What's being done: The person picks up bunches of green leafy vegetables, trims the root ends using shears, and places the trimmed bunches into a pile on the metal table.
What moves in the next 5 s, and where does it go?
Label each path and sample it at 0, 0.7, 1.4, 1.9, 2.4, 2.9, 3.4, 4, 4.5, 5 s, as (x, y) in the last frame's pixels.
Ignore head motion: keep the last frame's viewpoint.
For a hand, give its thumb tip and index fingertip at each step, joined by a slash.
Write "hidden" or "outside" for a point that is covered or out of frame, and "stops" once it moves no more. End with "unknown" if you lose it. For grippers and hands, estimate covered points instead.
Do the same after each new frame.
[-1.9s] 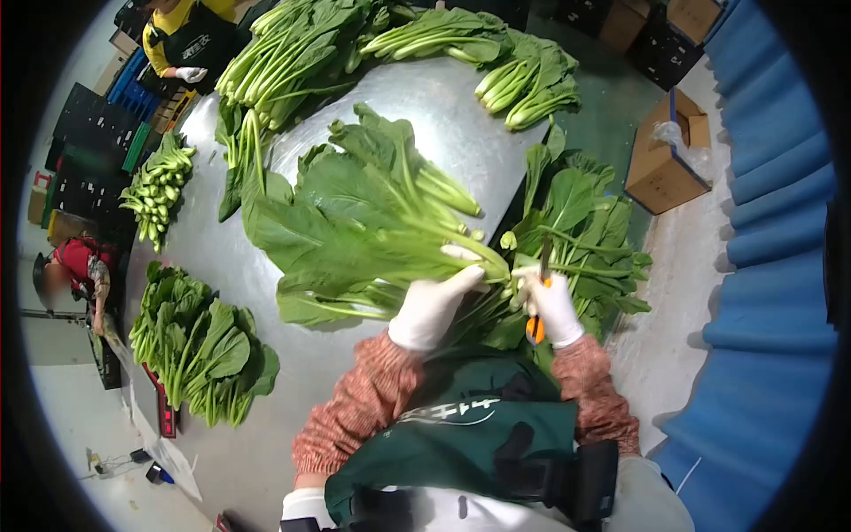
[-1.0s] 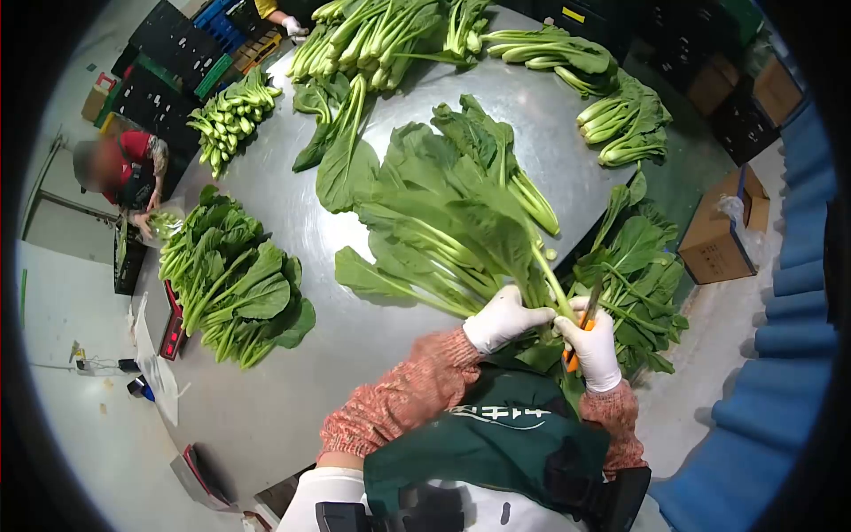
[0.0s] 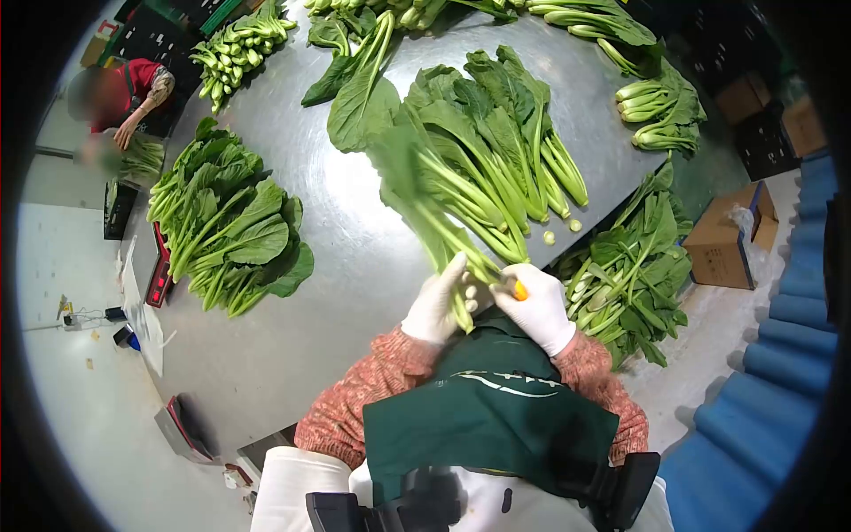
orange utility knife: (515, 287) (585, 283) (612, 303) (539, 302) (533, 254) (495, 221) (512, 214) (505, 240) (558, 244) (562, 269)
bunch of leafy greens: (428, 226) (500, 231) (466, 184) (431, 201) (359, 222) (339, 214) (356, 199) (347, 173) (417, 204) (477, 229)
left hand: (458, 258)/(468, 265) (529, 244)/(543, 230) (543, 288)/(550, 252) (491, 276)/(492, 261) (406, 244)/(404, 260) (406, 249)/(404, 257) (432, 250)/(432, 243) (431, 225)/(425, 215) (446, 194)/(466, 186) (510, 221)/(526, 219)
right hand: (499, 289)/(505, 276) (571, 273)/(584, 248) (588, 292)/(583, 284) (513, 301)/(512, 285) (516, 256)/(533, 235) (484, 226)/(495, 214) (483, 220)/(498, 205) (476, 236)/(478, 222) (548, 226)/(541, 217) (555, 260)/(560, 236)

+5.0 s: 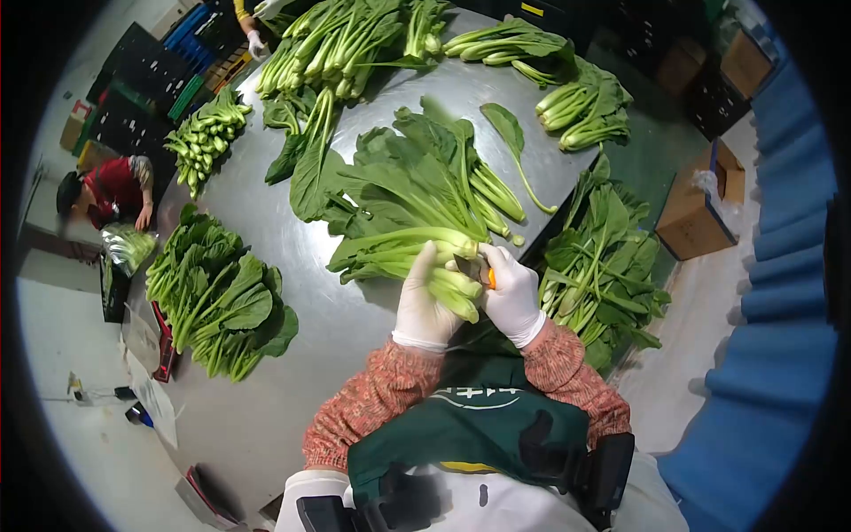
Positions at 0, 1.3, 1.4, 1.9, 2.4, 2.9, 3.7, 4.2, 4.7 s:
orange utility knife: (489, 277) (537, 311) (540, 300) (552, 300) (568, 295) (557, 285) (536, 288) (499, 277) (504, 269)
bunch of leafy greens: (406, 259) (448, 215) (435, 215) (415, 223) (447, 197) (453, 205) (196, 310) (199, 298) (211, 313)
left hand: (428, 247)/(445, 242) (488, 278)/(491, 253) (484, 287)/(492, 252) (475, 289)/(474, 264) (474, 296)/(477, 272) (465, 304)/(465, 270) (214, 348)/(198, 328) (201, 350)/(190, 322) (206, 354)/(183, 339)
right hand: (481, 271)/(479, 249) (513, 299)/(514, 290) (515, 291)/(519, 283) (546, 275)/(554, 270) (550, 285)/(554, 272) (535, 283)/(536, 269) (518, 259)/(516, 254) (479, 256)/(478, 253) (484, 264)/(481, 258)

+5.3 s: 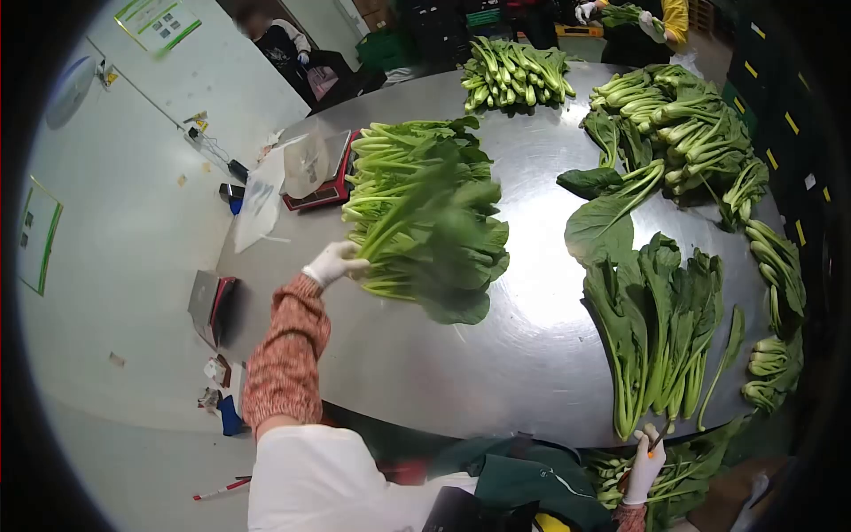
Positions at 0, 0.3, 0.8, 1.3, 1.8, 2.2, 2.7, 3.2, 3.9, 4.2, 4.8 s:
orange utility knife: (652, 451) (638, 426) (623, 439) (657, 492) (666, 473) (666, 471) (689, 441) (683, 480) outside (696, 511) (641, 441)
leafy green stalk: (412, 213) (476, 243) (585, 325) (552, 308) (618, 300) (620, 320) (650, 363) (624, 329) (559, 275) (559, 275) (692, 380)
left hand: (368, 261)/(365, 258) (492, 353)/(505, 339) (588, 433)/(594, 419) (568, 430)/(573, 417) (563, 387)/(554, 367) (534, 371)/(534, 354) (548, 385)/(555, 371) (581, 416)/(586, 394) (552, 367)/(548, 352) (556, 373)/(553, 356) (613, 437)/(632, 408)
right hand: (645, 438)/(646, 430) (623, 411)/(625, 401) (608, 423)/(616, 423) (695, 467)/(689, 469) (665, 463)/(672, 459) (663, 459)/(670, 453) (686, 419)/(686, 401) (717, 457)/(715, 450) (720, 519)/(727, 514) (703, 491)/(716, 481) (620, 429)/(638, 427)

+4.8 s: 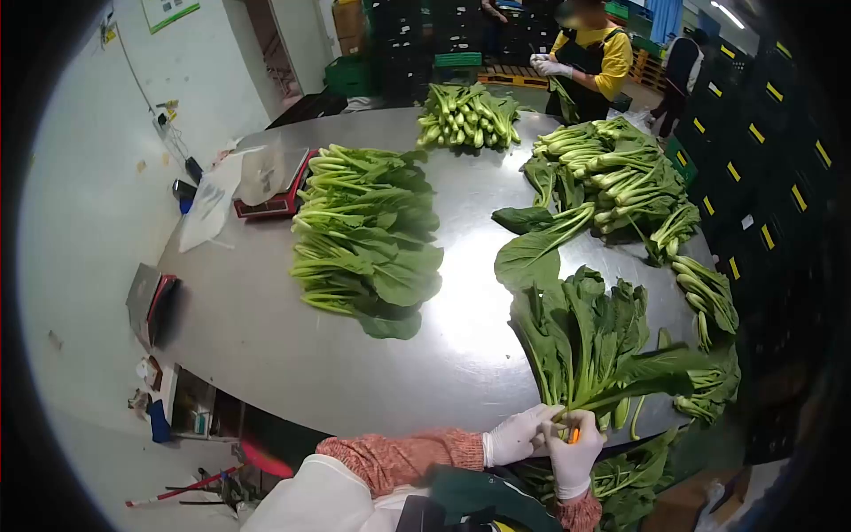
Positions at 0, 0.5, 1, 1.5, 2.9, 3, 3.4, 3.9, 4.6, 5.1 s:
orange utility knife: (574, 434) (580, 434) (624, 514) hidden (569, 439) (577, 438) (600, 451) (599, 455) (590, 480) (592, 482)
leafy green stalk: (618, 383) (592, 369) (373, 251) (365, 263) hidden hidden hidden hidden hidden hidden
bunch of leafy greens: (543, 346) (543, 346) (543, 346) (543, 346) (543, 346) (549, 371) (568, 344) (549, 386) (557, 367) (552, 379)
left hand: (546, 435)/(562, 407) (542, 417)/(544, 401) (329, 274)/(331, 259) (329, 276)/(320, 249) (498, 400)/(503, 381) (504, 405)/(509, 388) (582, 426)/(585, 422) (591, 408)/(594, 408) (602, 457)/(611, 428) (574, 440)/(579, 428)
right hand: (552, 423)/(569, 421) (568, 417)/(571, 416) (652, 486)/(648, 486) (616, 493)/(618, 496) (558, 435)/(561, 441) (566, 433)/(567, 442) (588, 438)/(594, 440) (592, 448)/(610, 434) (604, 452)/(585, 456) (624, 463)/(622, 457)

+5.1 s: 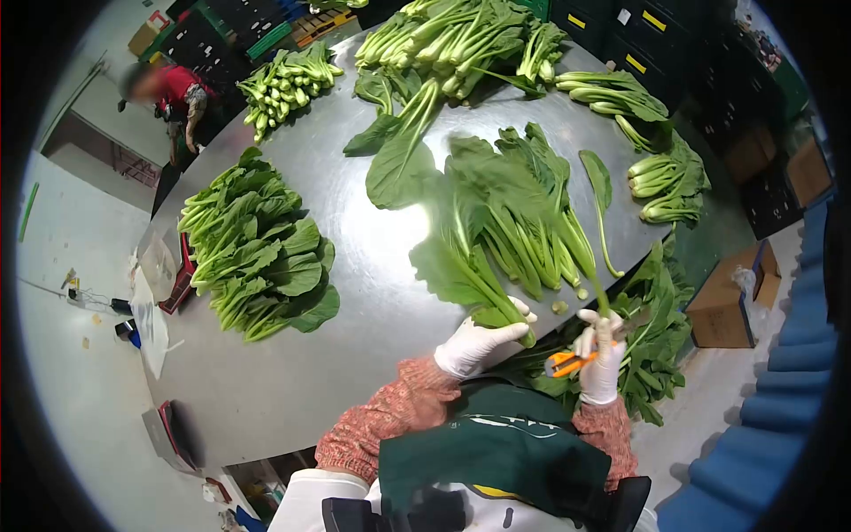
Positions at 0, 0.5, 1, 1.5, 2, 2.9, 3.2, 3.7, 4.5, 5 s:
orange utility knife: (582, 356) (570, 323) (560, 314) (546, 327) (559, 333) (558, 319) (577, 302) (577, 298) (531, 328) (569, 321)
bunch of leafy greens: (468, 273) (408, 277) (418, 272) (442, 288) (416, 261) (432, 268) (431, 263) (438, 276) (446, 304) (435, 293)
left hand: (523, 327)/(524, 310) (475, 320)/(470, 308) (476, 298)/(480, 288) (489, 283)/(496, 278) (498, 302)/(500, 284) (481, 315)/(482, 299) (478, 313)/(478, 299) (475, 304)/(482, 298) (482, 298)/(505, 296) (481, 307)/(496, 299)
right hand: (607, 320)/(602, 312) (552, 315)/(559, 306) (546, 290)/(543, 287) (542, 323)/(540, 298) (544, 323)/(541, 324) (538, 308)/(544, 303) (545, 285)/(563, 263) (549, 294)/(555, 271) (534, 320)/(526, 289) (557, 316)/(556, 318)

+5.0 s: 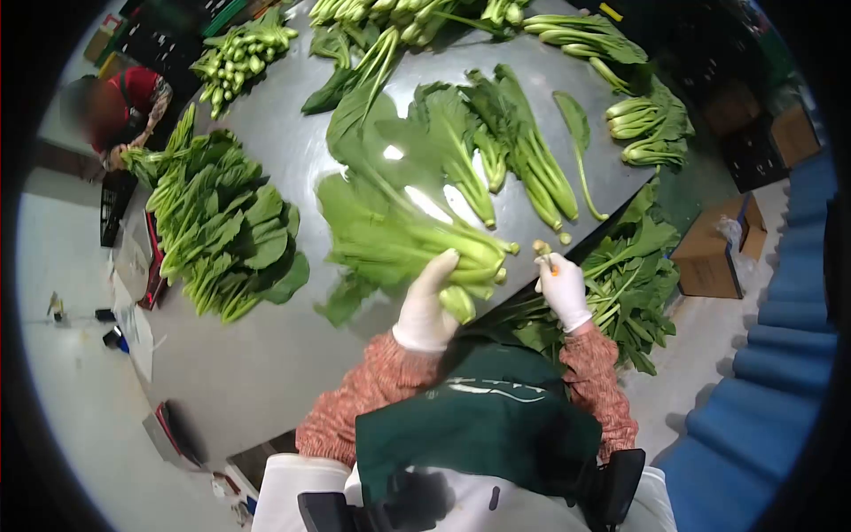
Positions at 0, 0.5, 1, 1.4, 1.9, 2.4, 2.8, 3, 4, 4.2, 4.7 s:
orange utility knife: (553, 267) (524, 294) (574, 275) (516, 290) (517, 317) (592, 309) (520, 277) (492, 234) (521, 236) (520, 235) (534, 251)
bunch of leafy greens: (406, 246) (406, 227) (391, 242) (425, 220) (415, 210) (188, 182) (195, 190) (200, 189) hidden hidden hidden
leafy green plant: (455, 153) (455, 153) (455, 153) (455, 153) (455, 153) (455, 153) (455, 153) (455, 153) (407, 229) (422, 244) (381, 187)
left hand: (453, 255)/(470, 245) (468, 271)/(485, 261) (464, 266)/(477, 268) (475, 277)/(478, 252) (473, 269)/(473, 242) (205, 255)/(190, 245) (189, 258)/(178, 232) (183, 254)/(171, 224) (438, 201)/(444, 193) (460, 219)/(472, 210) (482, 254)/(482, 239)
right hand: (540, 263)/(538, 264) (507, 271)/(502, 271) (609, 234)/(587, 231) (491, 285)/(492, 246) (512, 271)/(499, 272) (622, 263)/(607, 258) (527, 222)/(522, 212) (480, 237)/(497, 195) (511, 227)/(505, 197) (510, 227)/(511, 195) (502, 260)/(499, 243)

